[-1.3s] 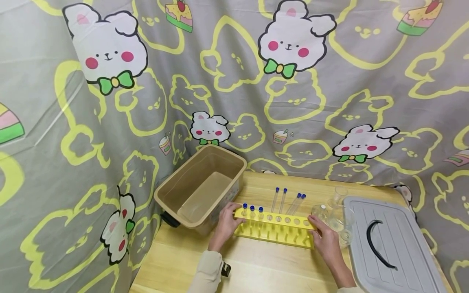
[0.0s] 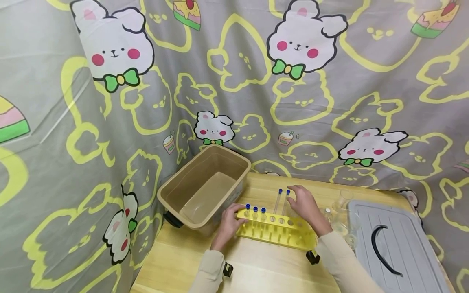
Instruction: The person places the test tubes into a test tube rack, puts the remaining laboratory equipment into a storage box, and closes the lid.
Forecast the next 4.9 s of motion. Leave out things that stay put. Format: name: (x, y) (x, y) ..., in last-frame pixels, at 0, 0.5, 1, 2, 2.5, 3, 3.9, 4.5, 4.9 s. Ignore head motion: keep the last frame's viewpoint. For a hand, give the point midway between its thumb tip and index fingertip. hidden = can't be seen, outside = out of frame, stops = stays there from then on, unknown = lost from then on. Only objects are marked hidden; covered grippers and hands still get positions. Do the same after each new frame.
clear test tube with blue cap: (278, 202) (278, 202) (278, 202) (279, 204) (283, 191) (294, 191) (301, 203) (286, 208) (278, 211)
right hand: (290, 193) (284, 183) (282, 196) (279, 201) (286, 181) (297, 176) (305, 194) (289, 200) (281, 206)

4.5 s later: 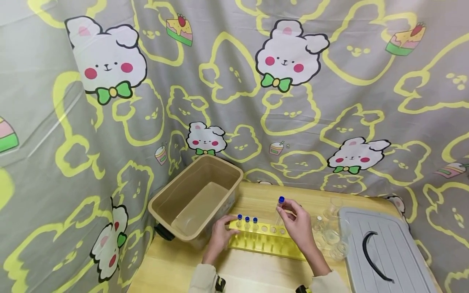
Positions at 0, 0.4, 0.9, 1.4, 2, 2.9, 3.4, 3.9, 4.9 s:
clear test tube with blue cap: (277, 216) (270, 219) (267, 225) (265, 229) stops
right hand: (279, 208) (272, 213) (269, 218) (266, 223) (266, 226) (266, 227) (277, 217) (284, 193) (285, 209)

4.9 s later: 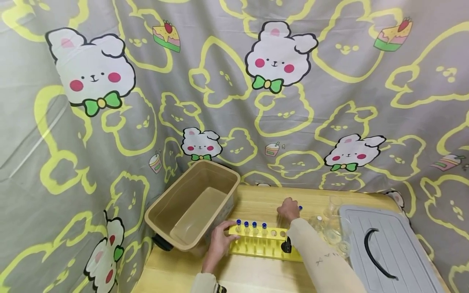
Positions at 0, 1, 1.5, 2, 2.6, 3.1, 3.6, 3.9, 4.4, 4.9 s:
clear test tube with blue cap: (282, 216) (281, 218) (285, 205) (290, 202) (295, 207) (296, 207) (289, 213) (284, 217) (278, 223) (277, 229)
right hand: (284, 211) (281, 214) (286, 198) (291, 187) (298, 191) (299, 192) (292, 202) (287, 207) (280, 215) (278, 223)

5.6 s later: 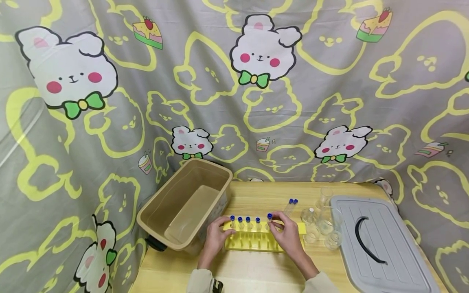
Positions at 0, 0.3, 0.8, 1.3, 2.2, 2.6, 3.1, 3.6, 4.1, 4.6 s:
right hand: (269, 222) (270, 222) (270, 223) (271, 222) (280, 199) (286, 200) (286, 206) stops

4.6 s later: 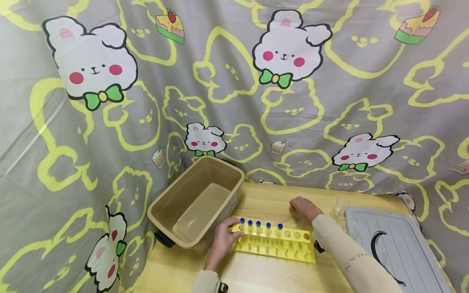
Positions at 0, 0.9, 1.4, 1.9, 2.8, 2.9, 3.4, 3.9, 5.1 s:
clear test tube with blue cap: (295, 216) (285, 203) (292, 204) (292, 209) (303, 211) (303, 211) (301, 217) (296, 221) (290, 232)
right hand: (298, 212) (294, 206) (298, 201) (299, 201) (307, 198) (308, 198) (305, 204) (300, 213) (292, 225)

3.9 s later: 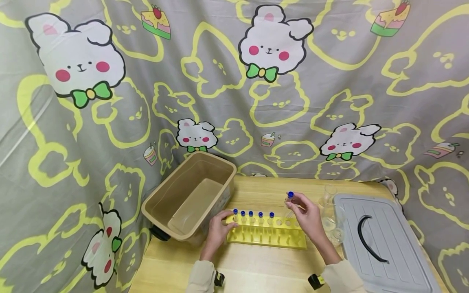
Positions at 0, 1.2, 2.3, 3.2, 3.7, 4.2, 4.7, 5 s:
clear test tube with blue cap: (286, 210) (280, 220) (280, 224) stops
right hand: (289, 201) (282, 213) (280, 217) (285, 219) (297, 197) (293, 198) (294, 207) (293, 210)

